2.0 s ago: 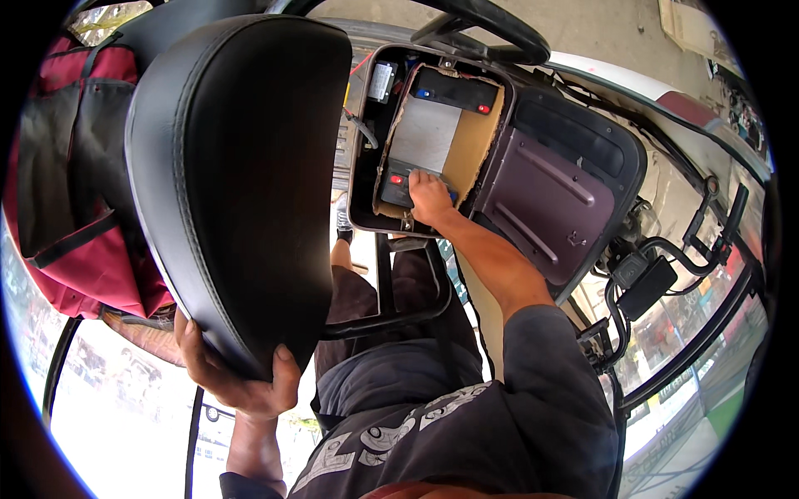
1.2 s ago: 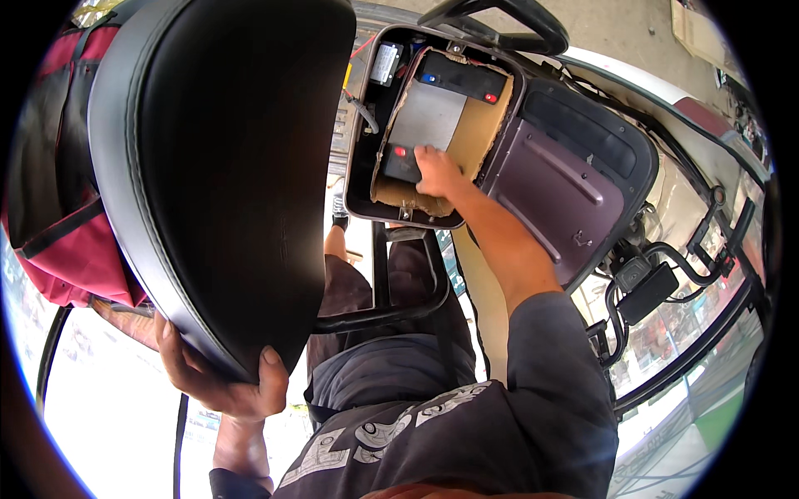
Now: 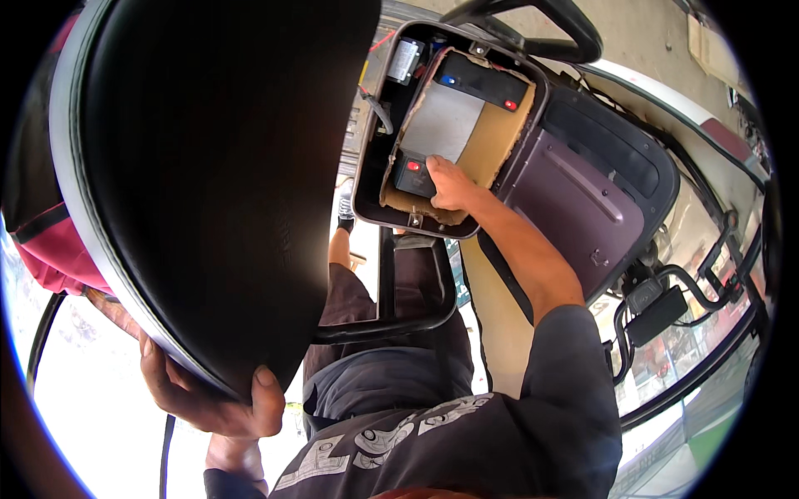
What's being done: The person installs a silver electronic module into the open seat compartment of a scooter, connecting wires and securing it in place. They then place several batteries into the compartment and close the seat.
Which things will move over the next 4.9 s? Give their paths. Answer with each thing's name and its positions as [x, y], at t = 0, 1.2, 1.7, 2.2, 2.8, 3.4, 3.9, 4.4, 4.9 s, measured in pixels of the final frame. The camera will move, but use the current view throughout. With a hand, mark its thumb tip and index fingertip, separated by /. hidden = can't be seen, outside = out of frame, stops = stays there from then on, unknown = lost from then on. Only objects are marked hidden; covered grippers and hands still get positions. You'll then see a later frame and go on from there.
black padded seat cushion: [212, 181] [197, 174] [210, 173] [242, 251] [273, 259] [210, 107] [137, 47] [122, 57] [116, 89]
black and teal battery: [424, 178] [421, 181] [422, 181] [420, 192] [426, 195] stops
left hand: [256, 368]/[139, 340] [250, 376]/[139, 354] [246, 365]/[136, 330] [246, 349]/[145, 311] [244, 288]/[136, 242] [135, 165]/[74, 94] unknown
right hand: [431, 190]/[428, 162] [391, 192]/[410, 166] [392, 186]/[412, 165] [444, 163]/[451, 158] [432, 307]/[437, 297] [414, 321]/[414, 315] [456, 305]/[475, 304] [459, 286]/[476, 289] [457, 290]/[472, 292]

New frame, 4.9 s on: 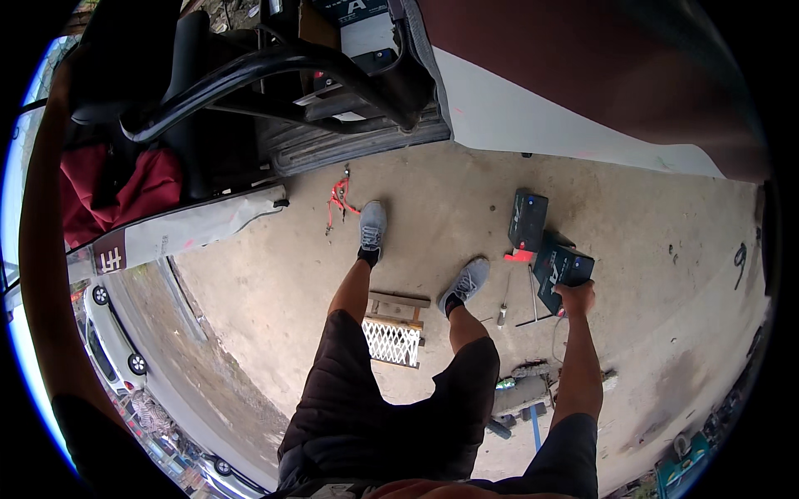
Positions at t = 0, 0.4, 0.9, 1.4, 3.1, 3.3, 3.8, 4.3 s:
black padded seat cushion: [125, 56] [131, 69] [118, 44] [107, 24] [145, 52] [142, 47] [134, 31] [114, 31]
black and teal battery: [563, 276] [515, 301] [304, 248] [89, 50] [357, 66] [364, 66] [366, 63] [342, 44]
left hand: [86, 47]/[97, 49] [105, 37]/[106, 32] [116, 44]/[103, 42] [110, 51]/[99, 43] [88, 96]/[76, 93] [90, 90]/[80, 85] [93, 82]/[84, 76] [103, 57]/[91, 48]
right hand: [557, 290]/[581, 286] [521, 321]/[553, 302] [423, 336]/[496, 278] [147, 113]/outside [386, 74]/[383, 62] [370, 82]/[377, 64] [350, 72]/[366, 55] [389, 12]/[386, 33]

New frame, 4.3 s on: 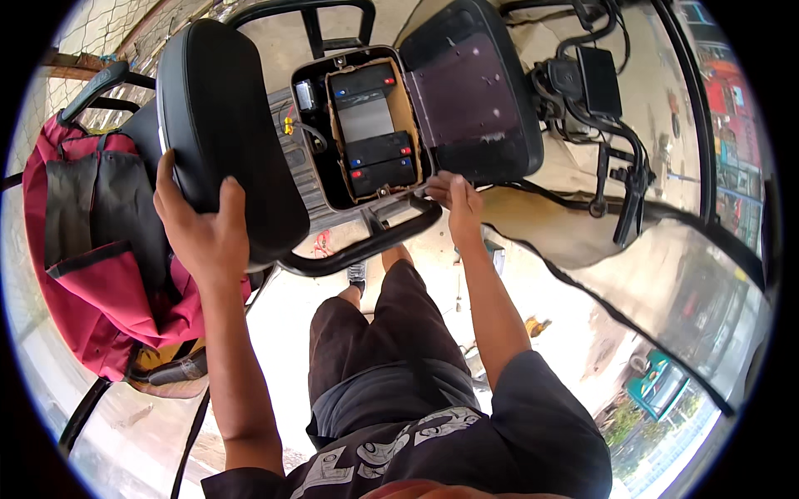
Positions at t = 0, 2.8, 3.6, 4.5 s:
black padded seat cushion: [227, 143] [227, 198] [201, 127] [222, 137]
black and teal battery: hidden [446, 304] [486, 246] [359, 102]
left hand: [224, 181]/[169, 152] [194, 162]/[162, 138] [246, 189]/[186, 156] [245, 231]/[182, 198]
right hand: [459, 177]/[438, 174] [450, 316]/[469, 297] [528, 276]/[549, 220] [379, 122]/[391, 123]

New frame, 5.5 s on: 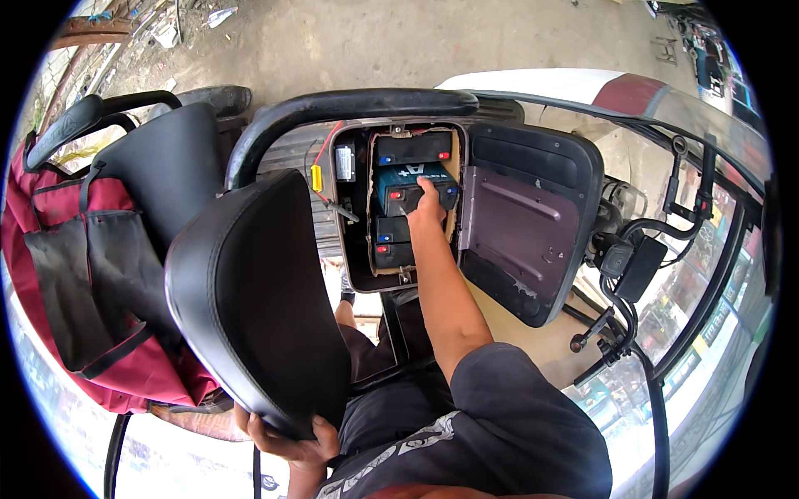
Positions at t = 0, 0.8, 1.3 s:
black padded seat cushion: [260, 306] [250, 303] [238, 314]
left hand: [313, 420]/[246, 413] [306, 421]/[236, 419] [305, 422]/[231, 426]
right hand: [419, 177]/[427, 187] [382, 182]/[381, 173] [383, 184]/[382, 172]

